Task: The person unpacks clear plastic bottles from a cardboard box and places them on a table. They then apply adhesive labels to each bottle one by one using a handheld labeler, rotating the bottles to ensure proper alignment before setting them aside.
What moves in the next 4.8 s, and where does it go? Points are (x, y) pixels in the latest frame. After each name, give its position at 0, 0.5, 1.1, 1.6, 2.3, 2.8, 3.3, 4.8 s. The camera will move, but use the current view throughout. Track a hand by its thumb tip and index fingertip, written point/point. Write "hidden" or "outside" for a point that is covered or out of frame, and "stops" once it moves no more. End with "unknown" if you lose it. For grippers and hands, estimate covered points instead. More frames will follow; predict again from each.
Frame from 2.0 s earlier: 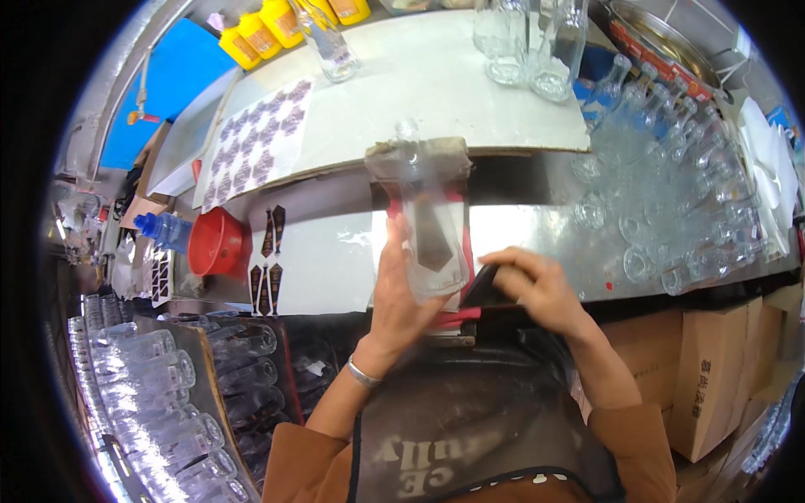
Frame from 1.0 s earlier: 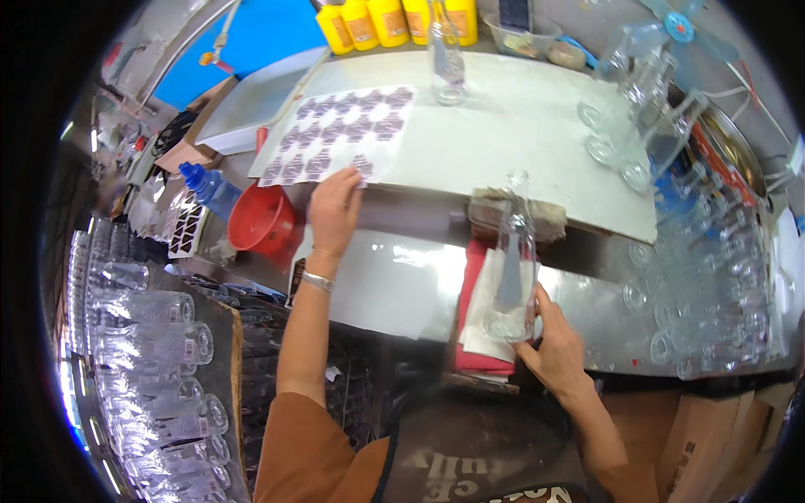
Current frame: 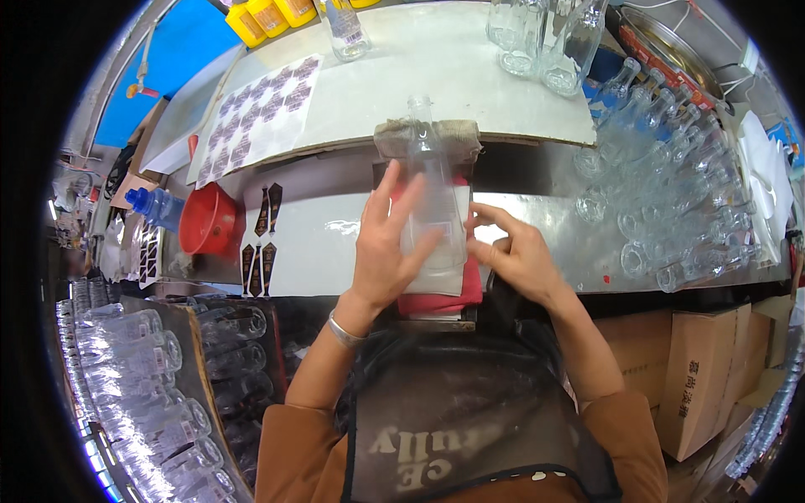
clear glass bottle: (431, 204) (432, 197) (434, 198) (430, 203) (427, 192) (433, 187) (387, 174) (330, 51)
clear glass bottle: (522, 38) (522, 38) (522, 38) (522, 38) (522, 38) (522, 38) (522, 38) (438, 189)
black squeegee card: (501, 289) (485, 272) (500, 213) (465, 138) (475, 156) (482, 169) (520, 151) (492, 297)
barcode text decal: (433, 216) (435, 212) (438, 216) (433, 219) (436, 218) (439, 218) (406, 196) hidden
left hand: (433, 229)/(422, 178) (428, 226)/(425, 181) (431, 229)/(425, 183) (440, 251)/(401, 181) (452, 272)/(370, 202) (391, 150)/(367, 105) (345, 105)/(327, 72) (434, 214)/(402, 178)
right hand: (470, 245)/(472, 205) (450, 222)/(454, 194) (501, 183)/(487, 183) (458, 152)/(455, 128) (420, 261)/(415, 248) (474, 198)/(467, 180) (546, 122)/(528, 115) (461, 247)/(466, 205)

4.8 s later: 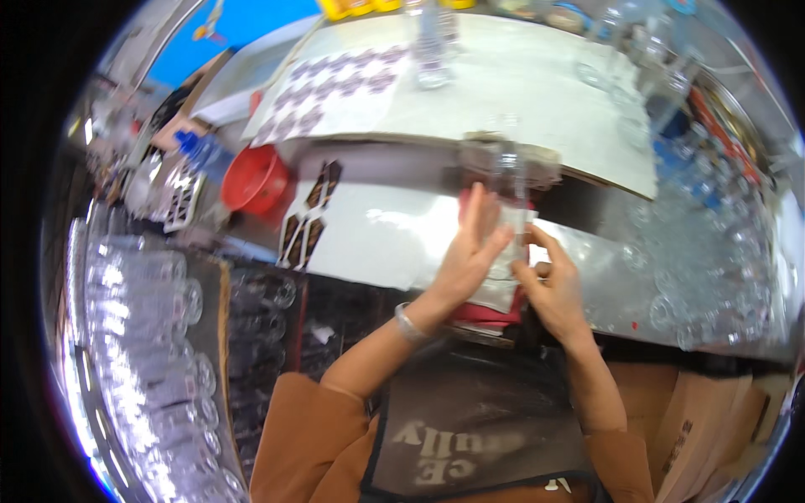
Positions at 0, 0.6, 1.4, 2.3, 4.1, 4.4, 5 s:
black squeegee card: (533, 321) (563, 310) (564, 320) (554, 292) (540, 313) (579, 250) (527, 135)
dark necktie-shaped decal: (311, 238) (328, 243) (338, 259) (507, 228) (504, 231) (509, 232) (507, 237)
left hand: (502, 231)/(474, 189) (377, 271)/(358, 242) (346, 282)/(344, 273) (496, 255)/(497, 236) (494, 250)/(480, 200) stops
right hand: (516, 267)/(528, 229) (561, 266)/(561, 251) (562, 273)/(557, 262) (545, 231)/(539, 219) (518, 250)/(519, 230) (590, 216)/(572, 217) (538, 150)/(529, 130)

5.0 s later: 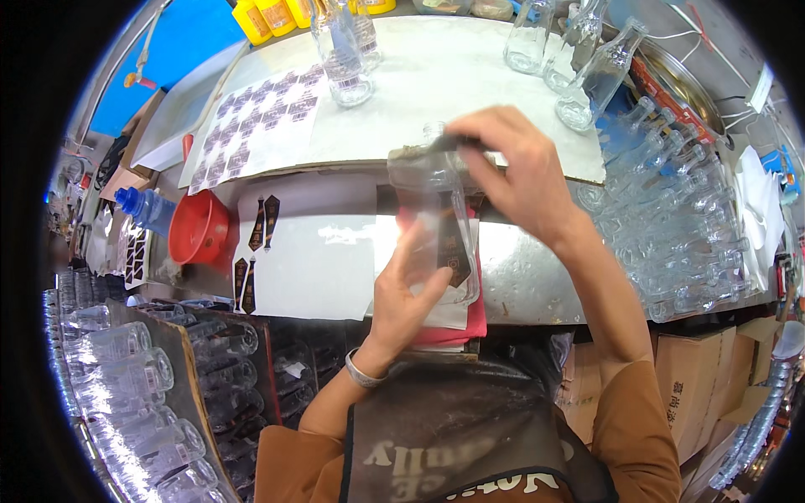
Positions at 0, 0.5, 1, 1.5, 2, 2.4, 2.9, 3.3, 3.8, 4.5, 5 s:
black squeegee card: (455, 143) (497, 229) (488, 245) (489, 240) (452, 166) (430, 242) (469, 206) (468, 186) (462, 212) (510, 334) (506, 329)
left hand: (444, 272)/(418, 221) (424, 177)/(438, 193) (431, 182)/(439, 192) (425, 179)/(439, 191) (384, 204)/(400, 202) (375, 231)/(379, 212) (434, 311)/(402, 233) (444, 303)/(394, 230) (454, 296)/(407, 230) (462, 303)/(428, 236) (281, 184)/(250, 161)
right hand: (470, 158)/(456, 138) (477, 173)/(472, 199) (449, 185)/(462, 210) (464, 175)/(465, 202) (464, 152)/(451, 130) (447, 261)/(437, 245) (482, 230)/(473, 211) (478, 188)/(471, 163) (469, 233)/(463, 213) (483, 276)/(481, 267) (481, 309)/(490, 261)

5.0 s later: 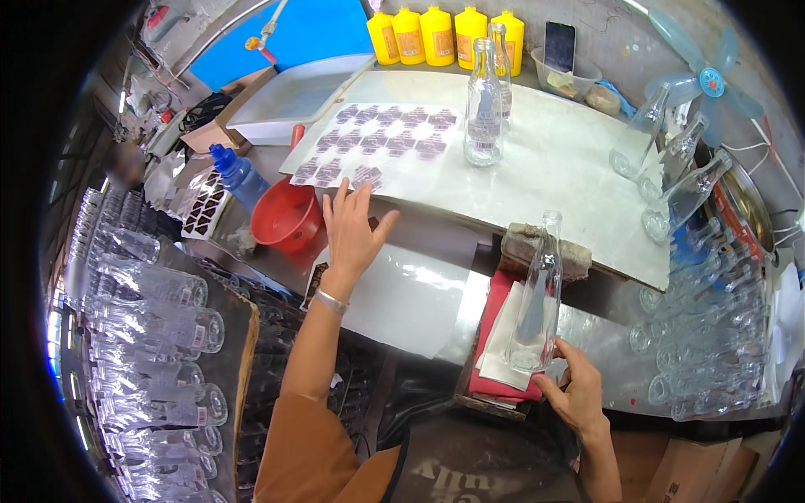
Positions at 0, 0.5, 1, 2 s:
black squeegee card: (556, 397) (554, 393) (552, 388) (543, 374)
barcode text decal: (366, 177) (489, 236) (537, 326) (531, 314)
left hand: (386, 211)/(363, 179) (471, 264)/(478, 240) (521, 338)/(537, 304) (521, 322)/(537, 283)
right hand: (538, 376)/(558, 337) (524, 371)/(552, 324) (544, 348)/(554, 317) (536, 323)/(540, 304)

